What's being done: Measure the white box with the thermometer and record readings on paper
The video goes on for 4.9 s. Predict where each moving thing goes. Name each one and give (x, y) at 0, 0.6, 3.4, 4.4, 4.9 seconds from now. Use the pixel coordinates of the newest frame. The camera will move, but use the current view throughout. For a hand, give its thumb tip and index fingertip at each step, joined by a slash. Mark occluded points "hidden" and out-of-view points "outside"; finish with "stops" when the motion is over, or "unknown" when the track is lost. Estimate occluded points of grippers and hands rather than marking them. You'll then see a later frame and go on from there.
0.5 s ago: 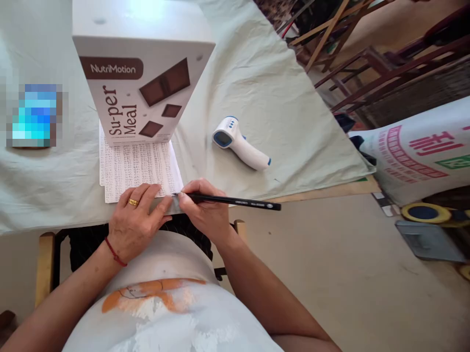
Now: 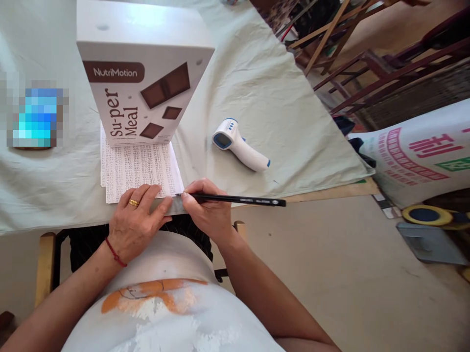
white Super Meal box: (142, 76) (142, 76) hidden (219, 39) (219, 39)
black pen: (232, 199) (231, 201) (180, 153) stops
stack of paper sheets: (140, 171) (140, 171) (138, 154) (138, 157) (137, 146)
left hand: (175, 216)/(169, 199) (174, 216)/(170, 198) (138, 191)/(137, 195) (91, 88)/(84, 97) (112, 128)/(103, 115)

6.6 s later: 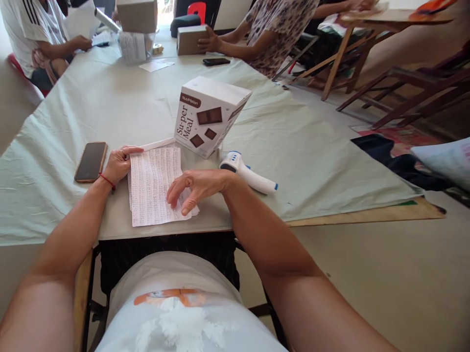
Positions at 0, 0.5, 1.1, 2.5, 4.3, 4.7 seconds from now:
stack of paper sheets: (159, 183) (158, 182) (158, 180) (157, 171) (157, 145) (169, 166)
left hand: (143, 160)/(144, 152) (141, 157)/(137, 136) (141, 157)/(141, 141) (139, 150)/(141, 150) (159, 165)/(153, 150) (151, 170)/(159, 166)
right hand: (180, 217)/(172, 210) (179, 212)/(169, 203) (168, 195)/(151, 164) (171, 157)/(170, 152) (177, 133)/(168, 138) (193, 123)/(183, 133)

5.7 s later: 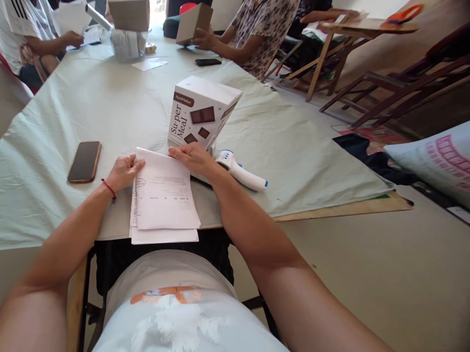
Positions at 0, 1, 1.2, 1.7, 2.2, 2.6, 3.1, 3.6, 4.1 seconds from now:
stack of paper sheets: (164, 196) (165, 186) (172, 182) (173, 179) (181, 196) (168, 199) (167, 197) (168, 192) (166, 192)
left hand: (147, 164)/(140, 169) (159, 175)/(155, 172) (159, 196)/(161, 187) (150, 194)/(157, 191) (180, 194)/(173, 178) (151, 212)/(136, 176) (151, 171)/(138, 165) (154, 206)/(153, 207) (147, 182)/(141, 187)

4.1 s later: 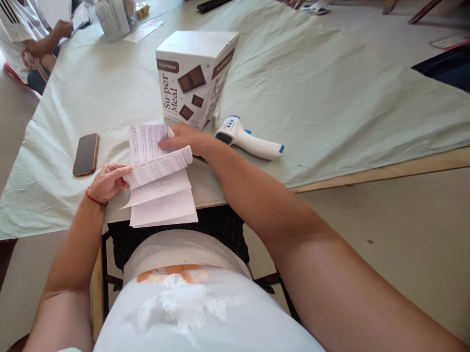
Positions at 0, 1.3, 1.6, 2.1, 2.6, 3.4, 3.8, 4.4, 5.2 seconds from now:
left hand: (135, 169)/(133, 174) (141, 190)/(138, 157) (139, 182)/(140, 164) (139, 171)/(128, 173) (145, 212)/(143, 203) (137, 189)/(139, 190) (138, 153)/(133, 157) (145, 205)/(144, 194) (145, 145)/(131, 141)
right hand: (158, 147)/(160, 148) (159, 169)/(167, 169) (160, 166)/(171, 164) (157, 168)/(174, 167) (162, 162)/(176, 159) (160, 161)/(174, 156) (158, 143)/(178, 152) (163, 155)/(171, 152) (163, 155)/(174, 153)

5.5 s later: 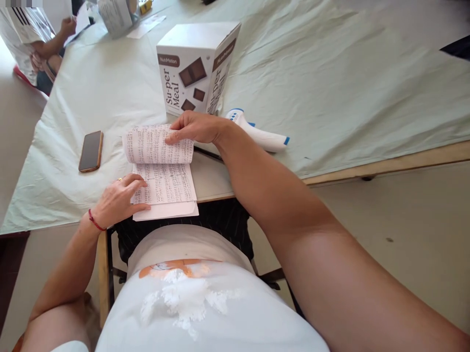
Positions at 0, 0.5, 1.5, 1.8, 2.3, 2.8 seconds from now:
left hand: (151, 207)/(146, 189) (134, 155)/(128, 160) (132, 169)/(132, 171) (133, 137)/(125, 144) (140, 135)/(127, 141) (174, 210)/(172, 183)
right hand: (161, 147)/(172, 146) (160, 145)/(171, 147) (163, 145)/(169, 144) (158, 142)/(161, 139) (158, 145)/(167, 145) (166, 126)/(169, 127)

